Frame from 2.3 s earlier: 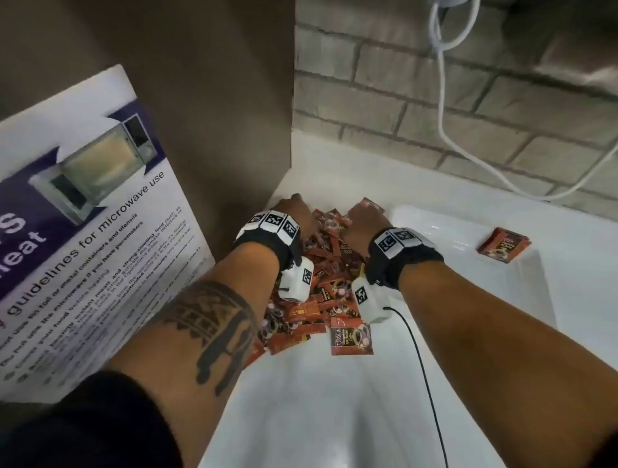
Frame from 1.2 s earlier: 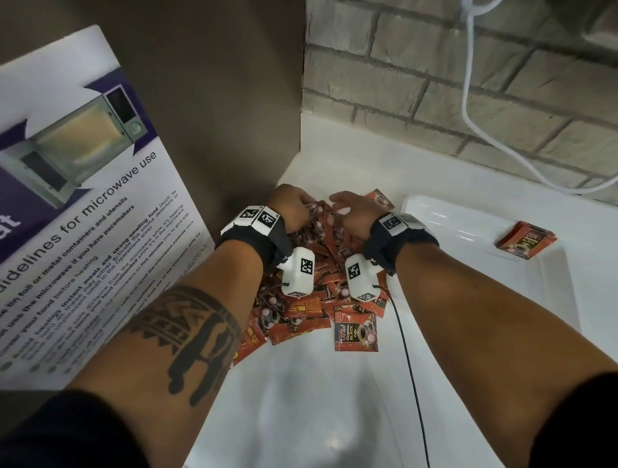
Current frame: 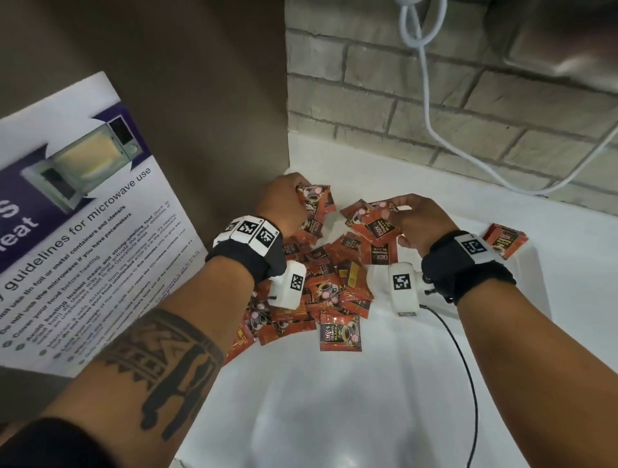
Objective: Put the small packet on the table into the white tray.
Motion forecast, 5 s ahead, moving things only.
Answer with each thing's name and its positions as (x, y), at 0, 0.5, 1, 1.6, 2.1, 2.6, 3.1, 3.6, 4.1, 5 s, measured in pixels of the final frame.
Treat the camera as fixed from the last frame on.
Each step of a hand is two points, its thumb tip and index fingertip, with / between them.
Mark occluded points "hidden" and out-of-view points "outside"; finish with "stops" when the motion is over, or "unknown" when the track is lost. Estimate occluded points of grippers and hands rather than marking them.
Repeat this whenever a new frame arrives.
first bunch of orange packets: (314, 206) (412, 244) (399, 268) hidden hidden hidden hidden hidden hidden hidden
second bunch of orange packets: (372, 220) (433, 274) (427, 289) (427, 289) hidden hidden hidden hidden hidden hidden
third bunch of orange packets: hidden hidden hidden hidden (311, 221) (307, 232) (302, 216) (310, 252) (319, 254) (361, 229)
fourth bunch of orange packets: hidden hidden hidden hidden hidden hidden (333, 234) (338, 289) (337, 292) (413, 266)
left hand: (296, 201)/(308, 188) (398, 236)/(408, 225) (381, 207)/(384, 203) (359, 223)/(360, 208) (311, 216)/(307, 204) (304, 241)/(291, 227) (302, 217)/(297, 204) (307, 252)/(318, 232) (313, 283)/(326, 258) (363, 231)/(358, 209)
right hand: (382, 210)/(387, 206) (447, 264)/(448, 259) (428, 259)/(429, 250) (400, 252)/(390, 259) (351, 243)/(355, 246) (343, 255)/(344, 252) (342, 236)/(350, 239) (334, 290)/(350, 285) (343, 296)/(350, 282) (417, 256)/(429, 261)

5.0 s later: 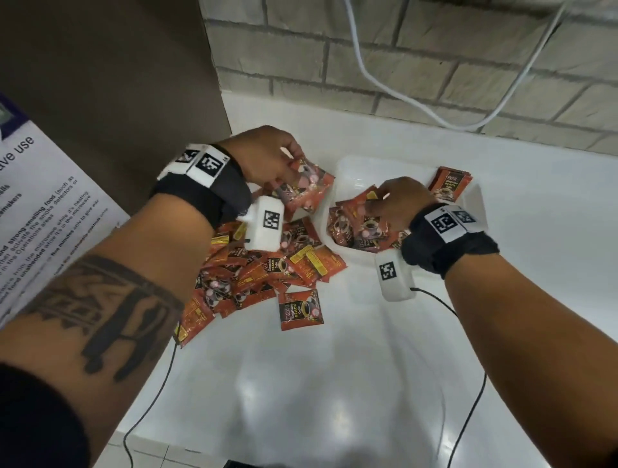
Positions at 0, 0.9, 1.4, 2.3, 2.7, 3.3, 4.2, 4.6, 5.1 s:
third bunch of orange packets: (305, 185) (359, 211) hidden hidden hidden hidden hidden hidden hidden
fourth bunch of orange packets: (361, 216) (357, 230) hidden hidden hidden hidden hidden hidden hidden
fifth bunch of orange packets: hidden hidden hidden (235, 198) (224, 186) (243, 218) (310, 165) (365, 202) (350, 215)
sixth bunch of orange packets: hidden hidden hidden (251, 210) (263, 164) (262, 213) (370, 168) (388, 222) (369, 225)
left hand: (307, 187)/(301, 166) (324, 171)/(318, 168) (230, 248)/(225, 190) (242, 230)/(233, 214) (224, 200)/(211, 189) (241, 248)/(224, 235) (320, 178)/(303, 172) (361, 213)/(347, 203) (308, 200)/(300, 194)
right hand: (365, 205)/(378, 209) (381, 192)/(377, 179) (246, 233)/(259, 213) (259, 220)/(266, 213) (274, 184)/(276, 174) (274, 238)/(282, 235) (373, 189)/(381, 196) (381, 211)/(386, 213) (382, 189)/(371, 183)

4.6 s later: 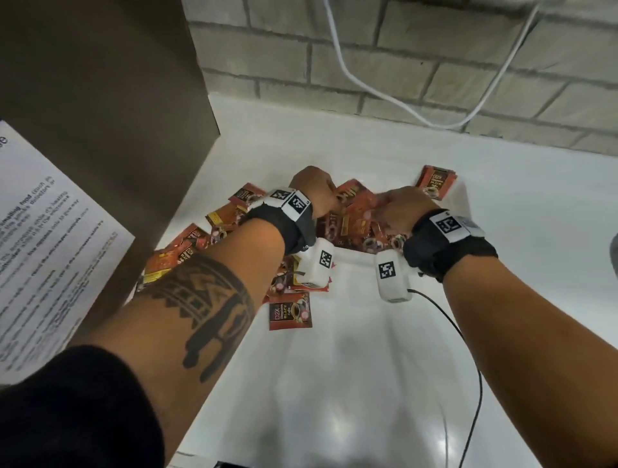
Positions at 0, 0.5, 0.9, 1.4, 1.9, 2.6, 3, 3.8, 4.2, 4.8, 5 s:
fifth bunch of orange packets: (350, 201) (335, 214) hidden hidden hidden hidden hidden hidden hidden hidden hidden
sixth bunch of orange packets: (372, 220) (353, 223) (353, 223) (353, 223) hidden hidden hidden hidden hidden hidden hidden
seventh bunch of orange packets: hidden hidden hidden hidden (252, 244) (238, 217) (235, 208) (324, 153) (344, 192) (339, 193) hidden
eighth bunch of orange packets: hidden hidden hidden hidden (285, 258) (259, 259) (254, 257) (349, 216) (365, 206) (341, 223) hidden
left hand: (345, 212)/(333, 202) (292, 199)/(284, 193) (241, 303)/(267, 227) (244, 282)/(255, 229) (244, 269)/(250, 232) (223, 224)/(228, 219) (216, 216)/(213, 217) (320, 168)/(315, 165) (330, 201)/(333, 187) (250, 216)/(233, 188) (252, 238)/(239, 197)
right hand: (366, 210)/(372, 212) (365, 188)/(355, 182) (308, 275)/(280, 253) (303, 264)/(284, 239) (298, 257)/(293, 243) (265, 275)/(258, 260) (257, 269)/(255, 245) (352, 227)/(360, 220) (371, 217)/(377, 170) (361, 205)/(342, 178) (303, 241)/(285, 224)

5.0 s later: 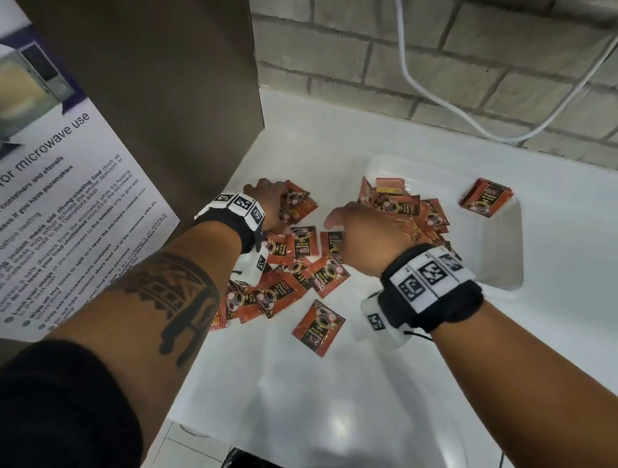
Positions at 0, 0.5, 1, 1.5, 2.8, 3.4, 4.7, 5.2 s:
ninth bunch of orange packets: hidden hidden hidden (280, 226) (267, 217) (263, 251) (356, 179) (394, 196)
tenth bunch of orange packets: hidden hidden hidden hidden (275, 246) (296, 272) (388, 205) (404, 217)
left hand: (288, 234)/(279, 191) (296, 214)/(268, 208) (298, 209)/(303, 201) (280, 220)/(289, 210) (266, 230)/(258, 228) (258, 275)/(258, 249) (374, 188)/(355, 177) (398, 232)/(384, 177)
right hand: (343, 243)/(326, 224) (295, 243)/(307, 215) (285, 240)/(308, 210) (293, 239)/(309, 214) (277, 265)/(282, 236) (301, 293)/(299, 257) (386, 207)/(407, 217) (411, 216)/(410, 204)

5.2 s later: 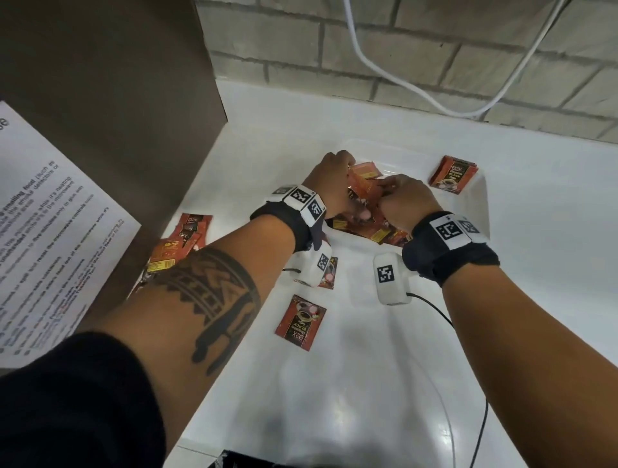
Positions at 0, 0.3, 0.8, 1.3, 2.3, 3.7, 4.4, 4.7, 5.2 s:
orange coffee packet: (300, 322) (300, 322) (300, 322) (301, 320) (260, 278) hidden hidden hidden hidden
tenth bunch of orange packets: (372, 201) (365, 212) (365, 212) hidden hidden hidden hidden hidden hidden
eleventh bunch of orange packets: hidden hidden (314, 256) (273, 221) (211, 210) (272, 192) (350, 165) (343, 160) (343, 160)
twelfth bunch of orange packets: hidden hidden hidden hidden hidden (272, 254) (371, 170) (362, 173) (362, 173)
left hand: (367, 216)/(350, 163) (349, 178)/(337, 167) (321, 276)/(310, 220) (275, 227)/(267, 202) (218, 210)/(209, 187) (280, 196)/(264, 184) (358, 169)/(343, 156) (323, 135)/(312, 140) (181, 224)/(179, 229)
right hand: (378, 200)/(377, 187) (385, 202)/(385, 189) (318, 283)/(322, 268) (300, 335)/(294, 284) (250, 290)/(247, 266) (277, 270)/(282, 244) (372, 161)/(381, 170) (381, 165)/(398, 159) (215, 275)/(213, 255)

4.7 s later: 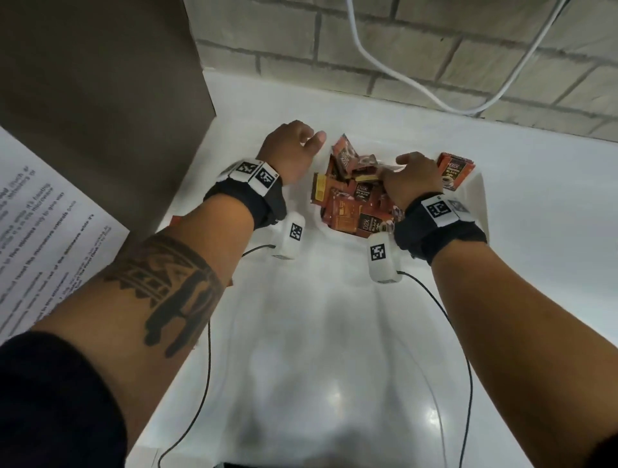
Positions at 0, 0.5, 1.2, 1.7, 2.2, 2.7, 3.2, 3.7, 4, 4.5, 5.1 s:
thirteenth bunch of orange packets: hidden (185, 241) (211, 251) (226, 240) (225, 229) (204, 225) (217, 274) (254, 206) (364, 167) (369, 188) (352, 206)
fourteenth bunch of orange packets: hidden (204, 272) (230, 226) (238, 212) (247, 194) (260, 250) (260, 249) (353, 182) (381, 211) hidden hidden
left hand: (322, 132)/(309, 138) (173, 228)/(171, 234) (199, 261)/(201, 248) (229, 256)/(211, 219) (221, 246)/(215, 213) (197, 238)/(198, 205) (202, 292)/(209, 258) (258, 227)/(256, 196) (364, 191)/(353, 175) (370, 217)/(359, 173) (233, 291)/(228, 257)
right hand: (382, 164)/(397, 157) (213, 282)/(209, 261) (228, 266)/(230, 234) (242, 235)/(244, 190) (246, 202)/(256, 193) (263, 257)/(267, 235) (262, 251)/(265, 229) (343, 192)/(356, 181) (387, 190)/(380, 182) (369, 199)/(374, 170) (366, 203)/(372, 182)

